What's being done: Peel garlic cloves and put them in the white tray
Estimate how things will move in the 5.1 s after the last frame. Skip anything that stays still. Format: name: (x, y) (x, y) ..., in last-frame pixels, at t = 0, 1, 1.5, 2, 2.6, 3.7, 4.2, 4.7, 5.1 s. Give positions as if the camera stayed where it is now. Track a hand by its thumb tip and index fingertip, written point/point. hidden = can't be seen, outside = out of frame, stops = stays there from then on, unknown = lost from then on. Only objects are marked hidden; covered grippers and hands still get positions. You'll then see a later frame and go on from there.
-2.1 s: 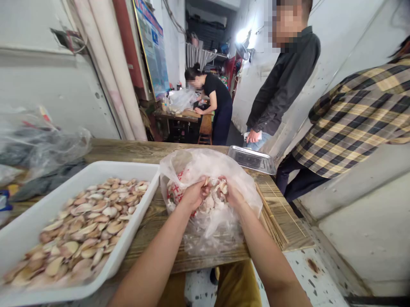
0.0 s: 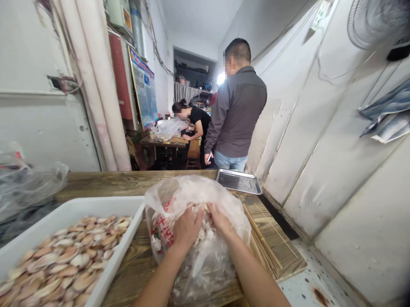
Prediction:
left hand: (202, 209)/(196, 207) (198, 209)/(197, 206) (200, 210)/(201, 203) (205, 212)/(202, 209) (201, 209)/(200, 209) (201, 207)/(202, 215) (195, 205)/(197, 210) (93, 229)/(89, 218) (200, 223)/(197, 210)

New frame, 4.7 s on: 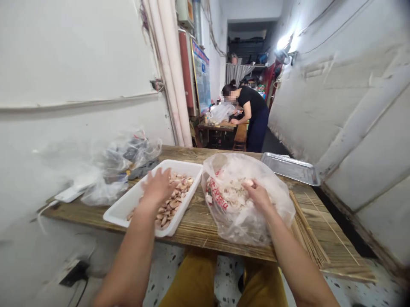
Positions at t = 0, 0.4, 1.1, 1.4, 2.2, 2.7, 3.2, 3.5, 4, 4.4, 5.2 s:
garlic bulb: (246, 184) (240, 186) (238, 183) (240, 185) (237, 186) (240, 186) (243, 184) (241, 188) stops
left hand: (176, 176)/(174, 170) (241, 193)/(239, 183) (238, 181)/(241, 184) (241, 186)/(241, 183) (234, 181)/(234, 194) (237, 183)/(238, 183) (232, 179)/(235, 182) (242, 185)/(241, 189) (237, 183)/(237, 191) (236, 182)/(238, 191) (237, 185)/(238, 187)

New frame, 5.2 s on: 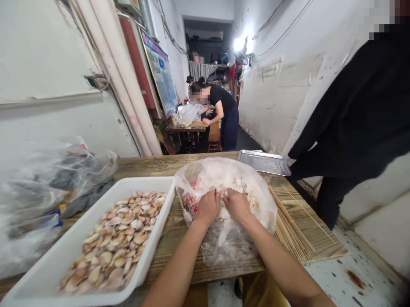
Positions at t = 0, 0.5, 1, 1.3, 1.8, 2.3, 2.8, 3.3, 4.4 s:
garlic bulb: (223, 195) (228, 190) (224, 189) (225, 194) (228, 195) (235, 190) (223, 196) (219, 194) hidden
right hand: (225, 198)/(226, 194) (227, 196)/(227, 180) (224, 191)/(223, 186) (226, 188)/(227, 196) (228, 186)/(226, 197) (235, 182)/(227, 190) (224, 195)/(221, 198) (226, 194)/(223, 197) (228, 187)/(229, 190)

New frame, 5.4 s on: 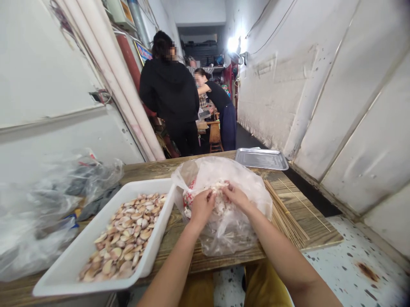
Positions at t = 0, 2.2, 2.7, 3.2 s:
left hand: (215, 194)/(216, 194) (166, 223)/(172, 215) (211, 179)/(211, 170) (220, 183)/(221, 184)

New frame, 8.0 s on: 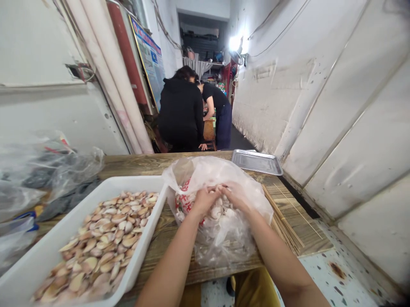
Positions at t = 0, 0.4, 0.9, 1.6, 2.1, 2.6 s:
right hand: (220, 188)/(217, 190) (220, 189)/(218, 185) (220, 189)/(217, 186) (221, 189)/(217, 184) (223, 187)/(219, 182) (223, 188)/(219, 186)

